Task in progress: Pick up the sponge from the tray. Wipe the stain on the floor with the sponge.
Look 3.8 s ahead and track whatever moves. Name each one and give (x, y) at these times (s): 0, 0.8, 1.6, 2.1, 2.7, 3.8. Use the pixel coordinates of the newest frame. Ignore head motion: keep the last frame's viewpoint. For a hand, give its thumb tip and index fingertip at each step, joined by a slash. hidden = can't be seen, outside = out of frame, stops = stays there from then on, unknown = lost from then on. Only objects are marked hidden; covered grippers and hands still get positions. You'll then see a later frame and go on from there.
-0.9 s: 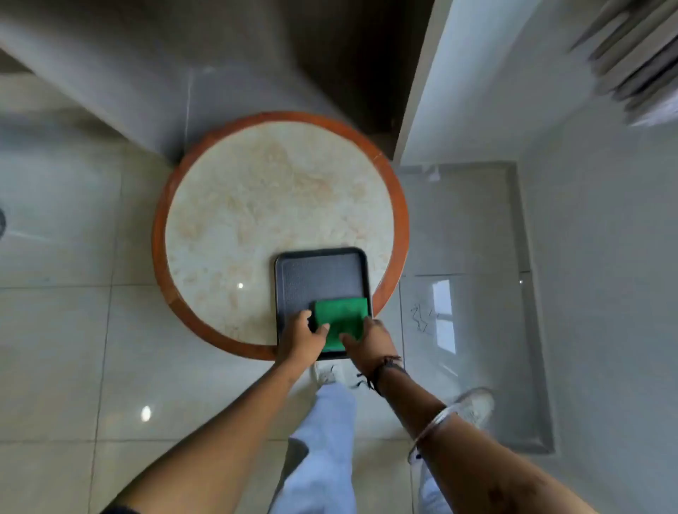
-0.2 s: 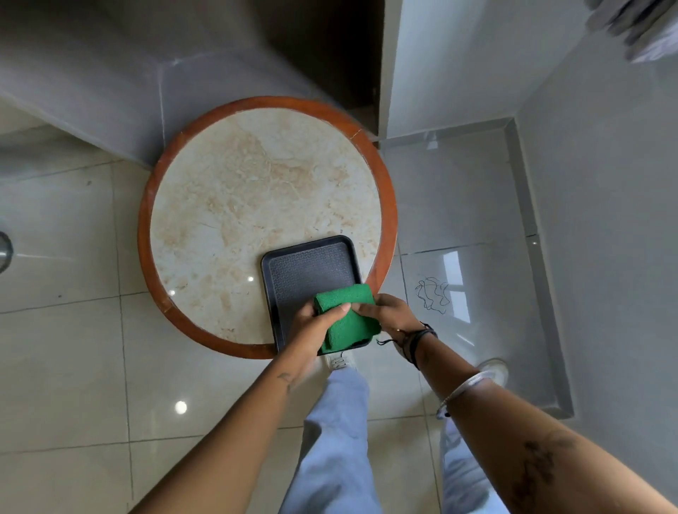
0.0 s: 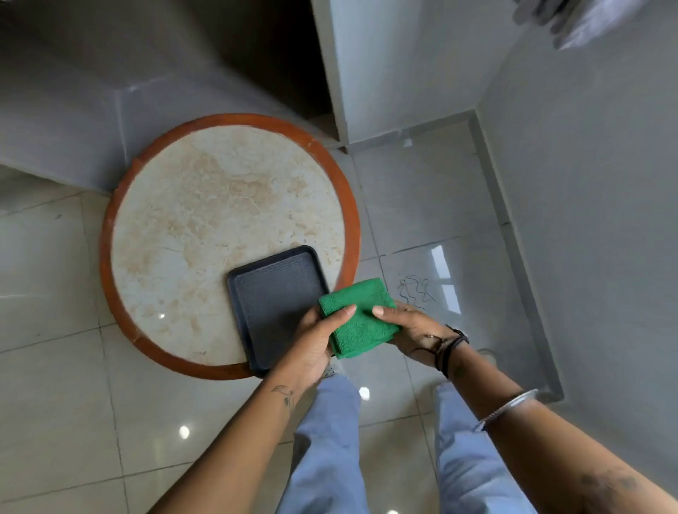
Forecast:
green sponge cloth: (359, 317) (430, 301) (417, 314) (453, 290) (402, 296) (423, 313)
left hand: (363, 312)/(364, 301) (393, 311)/(380, 294) (388, 324)/(383, 289) (387, 328)/(382, 290) (382, 329)/(382, 289) (375, 318)/(380, 294)
right hand: (375, 316)/(363, 306) (420, 323)/(423, 317) (418, 329)/(421, 313) (427, 293)/(439, 288) (405, 321)/(401, 304) (431, 329)/(424, 320)

